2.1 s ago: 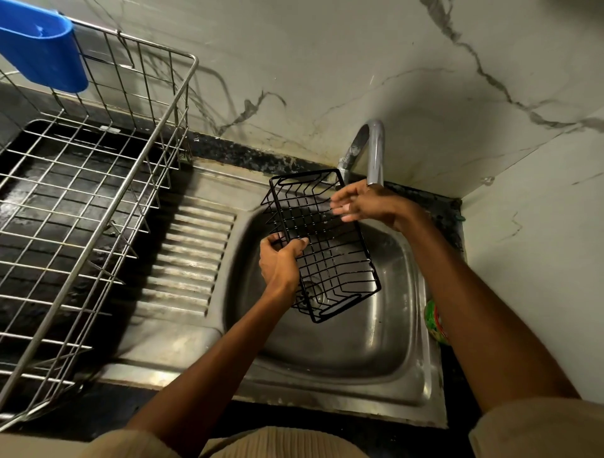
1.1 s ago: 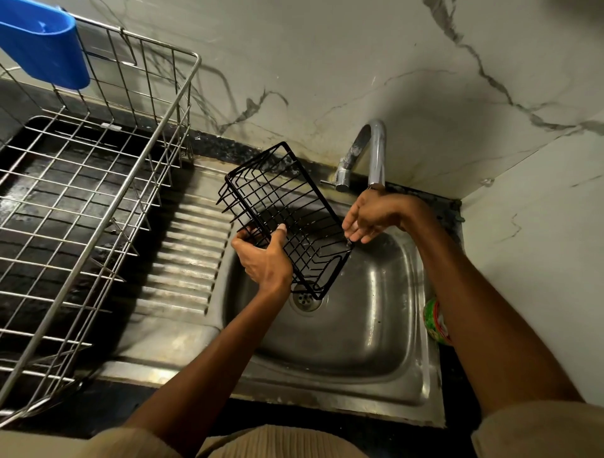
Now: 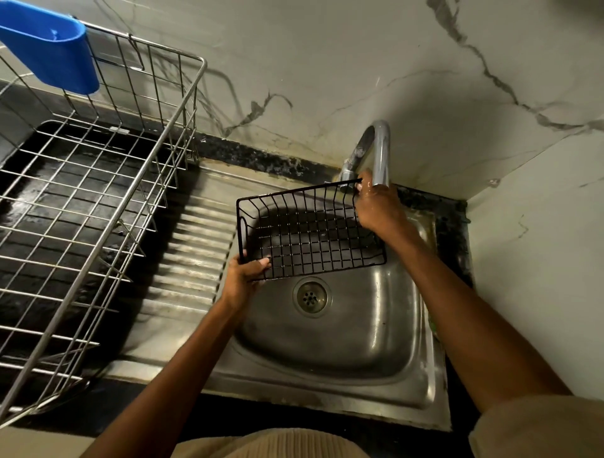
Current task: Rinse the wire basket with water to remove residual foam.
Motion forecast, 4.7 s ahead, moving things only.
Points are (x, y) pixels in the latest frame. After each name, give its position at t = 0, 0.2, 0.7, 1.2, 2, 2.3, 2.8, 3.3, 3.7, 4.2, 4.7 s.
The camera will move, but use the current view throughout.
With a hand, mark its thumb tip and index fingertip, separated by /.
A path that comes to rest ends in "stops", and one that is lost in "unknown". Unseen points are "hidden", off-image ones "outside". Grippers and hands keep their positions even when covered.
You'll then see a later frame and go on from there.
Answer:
black wire basket: (311, 232) (319, 246) (332, 260) (338, 259) (356, 251) (359, 250) (348, 250) (359, 238) (385, 229) (399, 224) (385, 235)
left hand: (271, 266)/(267, 255) (276, 260)/(277, 245) (299, 254)/(293, 251) (301, 254)/(305, 250) (315, 237)/(321, 245) (316, 237)/(325, 240) (311, 238)/(310, 238) (308, 219)/(324, 241) (313, 210)/(337, 234) (322, 202)/(348, 225) (322, 201)/(339, 218)
right hand: (362, 195)/(361, 175) (367, 191)/(361, 182) (353, 203)/(337, 197) (346, 222)/(330, 221) (355, 217)/(349, 220) (352, 227)/(332, 228) (348, 229)/(326, 228) (354, 222)/(333, 226) (368, 218)/(351, 222) (366, 213)/(348, 217) (361, 228)/(334, 223)

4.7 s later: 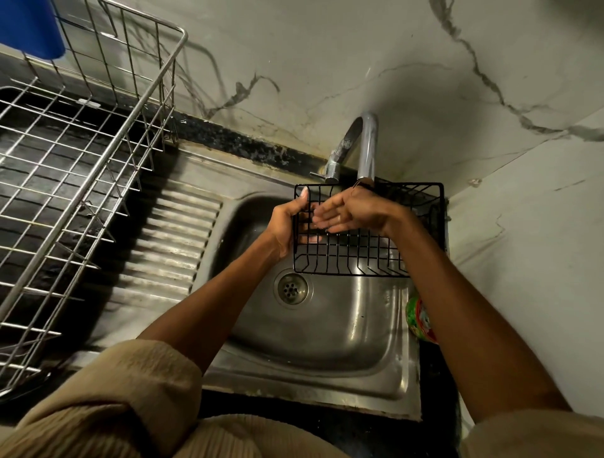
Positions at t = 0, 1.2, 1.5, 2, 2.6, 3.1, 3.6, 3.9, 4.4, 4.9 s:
black wire basket: (368, 229) (361, 221) (360, 221) (361, 217) (353, 215) (354, 215) (353, 213) (347, 216) (339, 219) (341, 213)
left hand: (306, 192)/(323, 211) (309, 186)/(323, 205) (310, 189)/(325, 207) (312, 183)/(326, 201) (305, 181)/(315, 197) (307, 180)/(318, 199) (306, 179)/(322, 199) (304, 182)/(312, 206) (294, 187)/(305, 205) (296, 180)/(304, 198)
right hand: (344, 221)/(318, 215) (349, 220)/(325, 212) (349, 234)/(325, 237) (349, 234)/(325, 236) (348, 209)/(326, 206) (352, 222)/(325, 215) (349, 227)/(328, 229) (346, 208)/(327, 202) (346, 221)/(324, 222) (349, 229)/(327, 233)

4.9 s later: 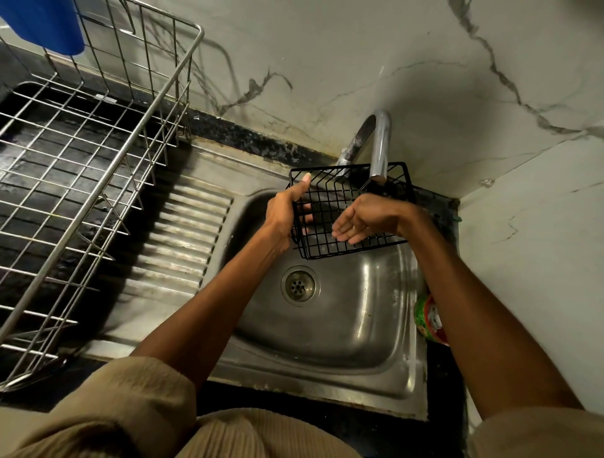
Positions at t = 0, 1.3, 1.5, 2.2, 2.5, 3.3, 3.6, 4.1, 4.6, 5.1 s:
black wire basket: (351, 211) (346, 215) (344, 216) (356, 226) (345, 226) (333, 219) (336, 218) (346, 220) (343, 216) (337, 212)
left hand: (308, 177)/(314, 196) (303, 182)/(312, 198) (304, 183)/(313, 202) (313, 191)/(321, 212) (304, 193)/(311, 209) (292, 185)/(300, 200) (292, 185)/(302, 199) (313, 182)/(309, 197) (331, 170)/(298, 183) (328, 168)/(287, 181)
right hand: (359, 227)/(336, 231) (359, 224)/(336, 228) (354, 207)/(334, 195) (350, 216)/(328, 209) (356, 209)/(339, 205) (345, 206)/(329, 203) (354, 217)/(330, 210) (346, 226)/(336, 238) (342, 205)/(327, 218) (348, 227)/(328, 232)

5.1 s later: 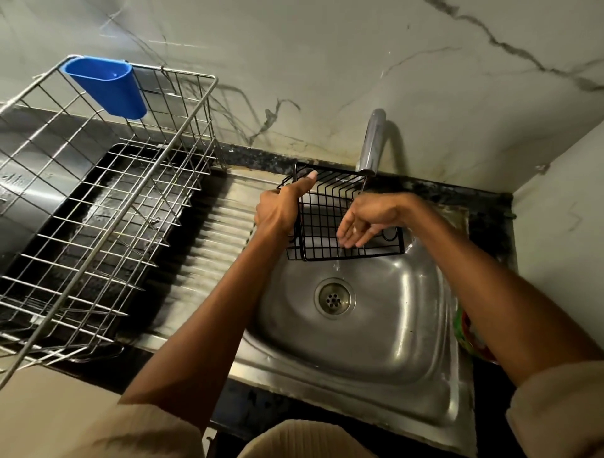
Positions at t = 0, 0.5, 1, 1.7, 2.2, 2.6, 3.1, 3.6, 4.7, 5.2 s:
black wire basket: (340, 213) (338, 220) (328, 219) (324, 220) (313, 234) (319, 238) (359, 252) (337, 249) (315, 257) (335, 257)
left hand: (315, 169)/(295, 190) (315, 173)/(294, 193) (295, 174)/(279, 197) (289, 173)/(276, 197) (303, 198)/(283, 218) (354, 210)/(304, 207) (327, 199)/(315, 223) (316, 214)/(324, 229) (292, 236)/(302, 234) (291, 246)/(294, 236)
right hand: (360, 229)/(342, 236) (356, 219)/(340, 225) (356, 211)/(336, 205) (356, 225)/(344, 230) (356, 201)/(345, 201) (338, 185)/(335, 195) (351, 212)/(347, 219) (326, 197)/(333, 208) (357, 198)/(349, 195) (343, 188)/(344, 198)

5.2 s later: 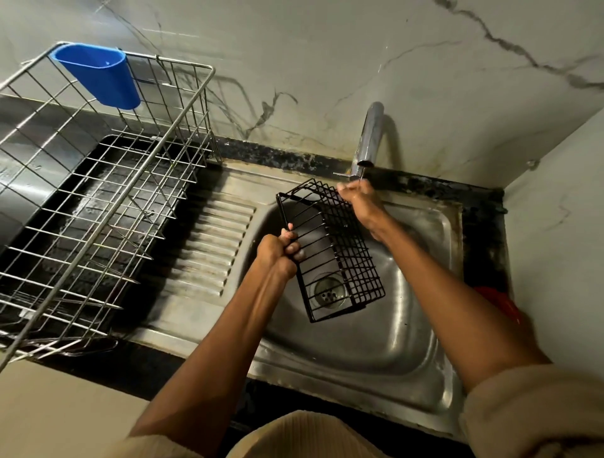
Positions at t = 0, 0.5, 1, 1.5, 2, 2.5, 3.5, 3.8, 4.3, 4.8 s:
black wire basket: (332, 250) (336, 252) (343, 240) (345, 236) (344, 240) (337, 232) (343, 234) (346, 245) (345, 247) (331, 247)
left hand: (288, 239)/(292, 228) (291, 264)/(293, 251) (284, 234)/(319, 232) (319, 209)/(340, 204) (332, 224)/(348, 210) (361, 241)/(367, 232) (318, 228)/(327, 216) (332, 239)/(347, 226) (344, 243)/(354, 241) (348, 277)/(356, 277)
right hand: (341, 181)/(341, 191) (335, 184)/(338, 190) (344, 155)/(334, 180) (356, 165)/(349, 187) (326, 187)/(331, 172) (324, 208)/(332, 188) (352, 197)/(346, 199) (320, 206)/(335, 183) (325, 164)/(331, 186) (331, 208)/(343, 198)

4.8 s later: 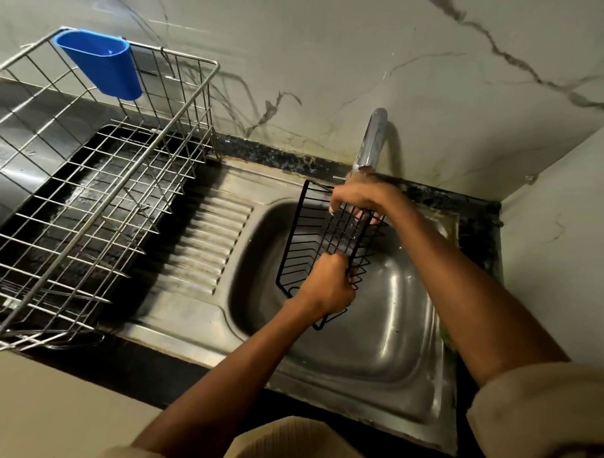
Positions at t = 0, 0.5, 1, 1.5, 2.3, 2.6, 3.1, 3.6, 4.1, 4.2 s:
black wire basket: (327, 250) (337, 238) (343, 246) (349, 254) (314, 262) (319, 250) (324, 258) (324, 247) (331, 247) (334, 245)
left hand: (343, 282)/(351, 282) (313, 205)/(332, 206) (321, 211)/(347, 223) (320, 191)/(354, 213) (321, 207)/(325, 223) (283, 196)/(276, 206) (323, 220)/(329, 227) (286, 218)/(299, 226) (323, 209)/(337, 218) (320, 214)/(336, 220)
right hand: (329, 212)/(342, 202) (325, 224)/(341, 194) (356, 196)/(348, 187) (356, 201)/(343, 197) (329, 211)/(321, 227) (357, 206)/(363, 227) (337, 200)/(349, 215) (345, 182)/(350, 207) (329, 181)/(334, 198) (322, 191)/(321, 191)

